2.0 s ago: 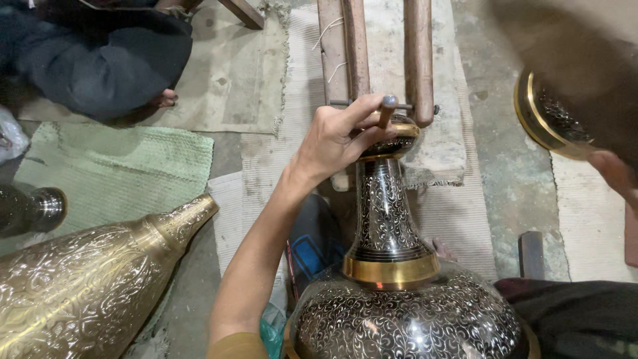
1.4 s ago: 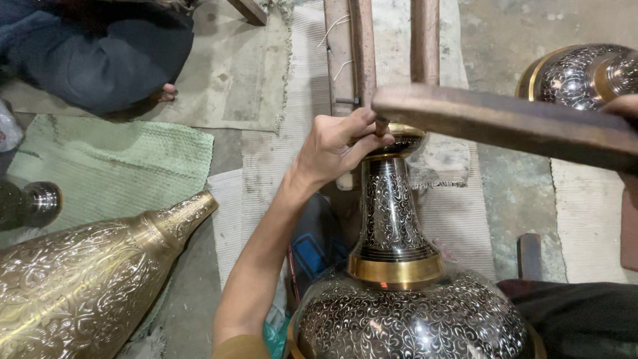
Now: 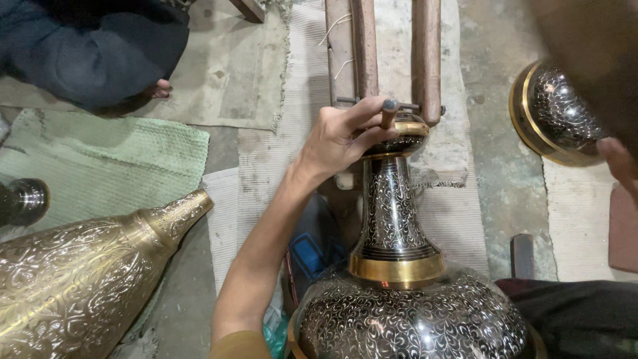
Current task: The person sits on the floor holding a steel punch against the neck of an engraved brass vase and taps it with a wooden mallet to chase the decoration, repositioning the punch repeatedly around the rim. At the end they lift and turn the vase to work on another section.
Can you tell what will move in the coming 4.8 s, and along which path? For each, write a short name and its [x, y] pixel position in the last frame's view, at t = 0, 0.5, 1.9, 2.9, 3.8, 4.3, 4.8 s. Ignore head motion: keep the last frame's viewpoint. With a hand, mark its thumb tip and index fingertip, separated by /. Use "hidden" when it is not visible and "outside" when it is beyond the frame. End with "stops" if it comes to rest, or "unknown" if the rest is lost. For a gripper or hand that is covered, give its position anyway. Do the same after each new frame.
steel punch with orange grip: [388, 115] [380, 125] [380, 133] [275, 233] [254, 326] [348, 170] [430, 121]
flat wooden mallet: [593, 65] [507, 117] hidden [504, 173] [442, 229] [520, 169] [473, 154]
left hand: [391, 132]/[393, 102] [383, 138]/[388, 106] [385, 137]/[389, 112] [288, 231]/[278, 224] [264, 348]/[259, 318] [362, 182]/[361, 165] [423, 135]/[442, 102]

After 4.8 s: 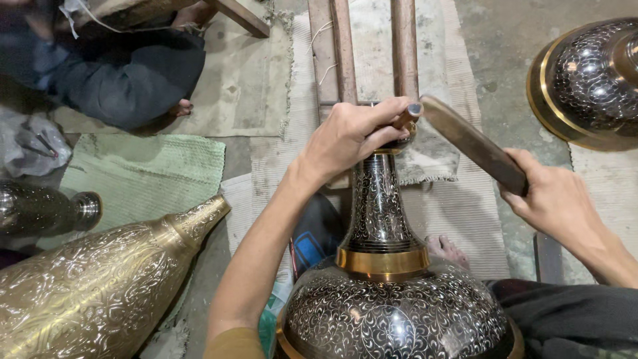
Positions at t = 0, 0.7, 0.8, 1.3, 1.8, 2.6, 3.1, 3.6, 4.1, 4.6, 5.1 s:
steel punch with orange grip: [406, 118] [407, 116] [406, 115] [405, 116] [410, 109] [393, 120] [400, 112] [406, 111] [406, 109] [394, 110] [385, 117]
flat wooden mallet: [476, 146] [541, 122] [527, 135] [517, 137] [545, 108] [505, 124] [529, 116] [563, 104] [547, 115] [536, 123] [519, 107]
left hand: [402, 132]/[414, 98] [399, 132]/[411, 95] [400, 131]/[411, 95] [400, 129]/[411, 100] [403, 129]/[412, 94] [393, 130]/[399, 106] [395, 131]/[404, 99] [400, 130]/[411, 97] [402, 129]/[411, 94] [393, 127]/[398, 95] [389, 132]/[386, 103]
right hand: [506, 191]/[508, 153] [574, 173]/[573, 137] [574, 171]/[577, 131] [574, 172]/[577, 123] [573, 166]/[566, 116] [579, 156]/[574, 106] [587, 161]/[581, 105] [603, 164]/[577, 110] [599, 151]/[586, 109] [609, 159]/[594, 128] [592, 144]/[581, 91]

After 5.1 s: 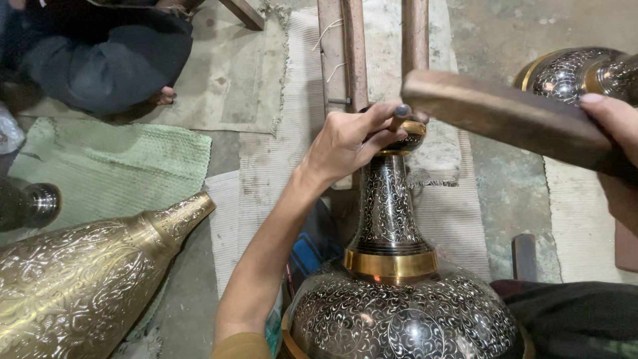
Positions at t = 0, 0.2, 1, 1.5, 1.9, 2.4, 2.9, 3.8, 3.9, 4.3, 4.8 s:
steel punch with orange grip: [398, 120] [399, 119] [400, 118] [399, 108] [390, 106] [361, 93] [354, 181] [373, 194] stops
flat wooden mallet: [518, 120] [526, 119] [519, 125] [527, 112] [521, 138] [473, 233] [480, 231] [456, 161] [453, 168] [462, 161] [453, 173]
left hand: [399, 134]/[400, 106] [401, 132]/[402, 107] [402, 131]/[403, 106] [400, 126]/[404, 93] [399, 125]/[397, 88] [377, 114]/[371, 95] [365, 196]/[361, 180] [380, 219]/[381, 185] stops
right hand: [583, 158]/[578, 108] [570, 165]/[565, 112] [587, 153]/[586, 105] [568, 160]/[568, 107] [581, 175]/[557, 126] [478, 262]/[485, 235] [465, 251]/[468, 238] [490, 199]/[475, 164] [487, 199]/[474, 161] [490, 197]/[478, 159] [492, 195]/[477, 164]

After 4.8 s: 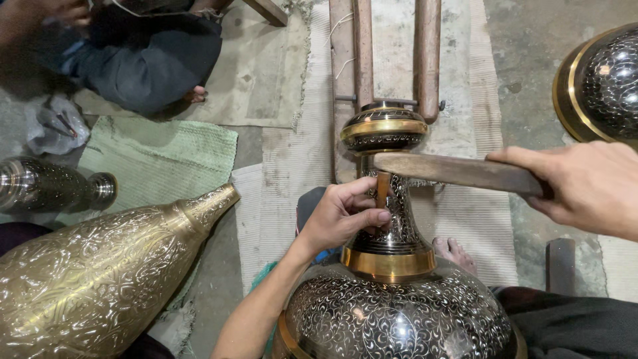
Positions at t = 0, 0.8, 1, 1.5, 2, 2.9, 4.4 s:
black engraved brass vase: [388, 263] [388, 263] [388, 263] [388, 263] [391, 261] [448, 292] [443, 268]
steel punch with orange grip: [383, 191] [381, 193] [368, 186] [339, 185] [358, 184] hidden hidden
flat wooden mallet: [464, 173] [503, 101] [478, 173] [514, 231] [494, 246] [488, 231] [488, 231]
left hand: [385, 215]/[394, 186] [383, 216]/[390, 185] [374, 205]/[373, 179] [344, 186]/[347, 192] [374, 186]/[383, 178] [407, 247]/[399, 199] [457, 345]/[453, 294]
right hand: [517, 195]/[502, 160] [523, 185]/[513, 143] [550, 199]/[523, 161] [513, 260]/[531, 231] [550, 268]/[560, 251] outside/[609, 329] [490, 196]/[484, 201]

